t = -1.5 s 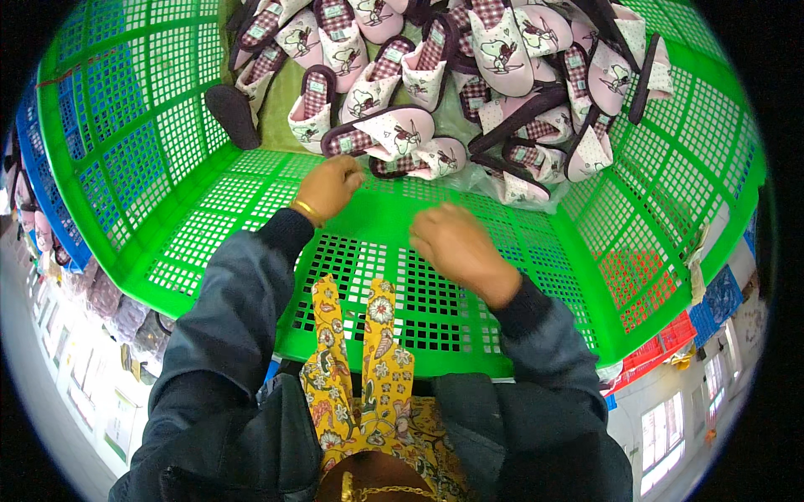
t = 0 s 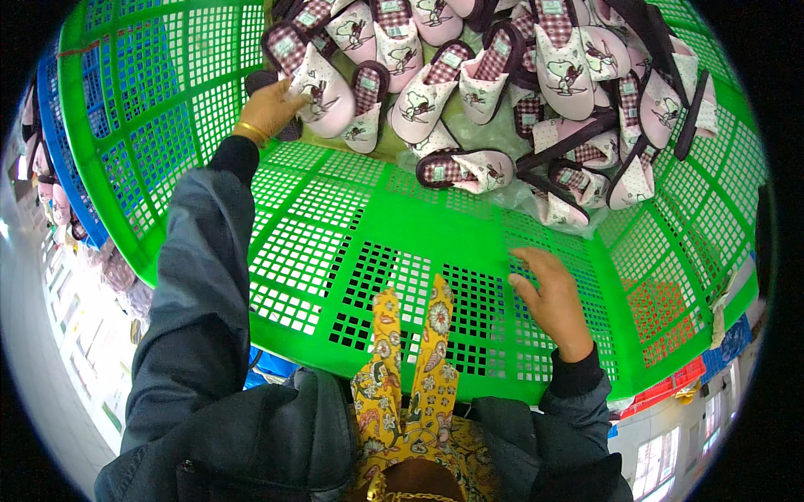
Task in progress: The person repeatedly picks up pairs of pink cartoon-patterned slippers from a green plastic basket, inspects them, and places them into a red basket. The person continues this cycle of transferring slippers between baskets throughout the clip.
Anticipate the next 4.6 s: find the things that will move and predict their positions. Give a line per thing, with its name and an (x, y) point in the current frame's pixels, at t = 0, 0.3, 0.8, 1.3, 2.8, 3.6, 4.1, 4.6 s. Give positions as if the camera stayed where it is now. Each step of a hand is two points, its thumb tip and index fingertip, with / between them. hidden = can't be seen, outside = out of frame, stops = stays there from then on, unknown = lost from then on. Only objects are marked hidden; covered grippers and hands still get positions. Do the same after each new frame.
pink cartoon slipper with plaid insole: (309, 80) (308, 96) (304, 103) (309, 98) (378, 115) (513, 233) (503, 346) (298, 139)
pink cartoon slipper with plaid insole: (366, 107) (366, 107) (366, 107) (366, 107) (333, 109) (410, 176) (384, 277) (295, 195)
left hand: (307, 98)/(296, 92) (308, 110)/(294, 106) (301, 125)/(294, 121) (305, 111)/(296, 104) (370, 138)/(359, 124) (467, 307)/(448, 294) (428, 373)/(419, 356) (286, 173)/(276, 170)
right hand: (516, 283)/(522, 256) (516, 282)/(522, 255) (517, 286)/(523, 257) (519, 290)/(526, 259) (521, 291)/(529, 258) (500, 281)/(510, 236) (517, 363)/(516, 312) (539, 173)/(541, 165)

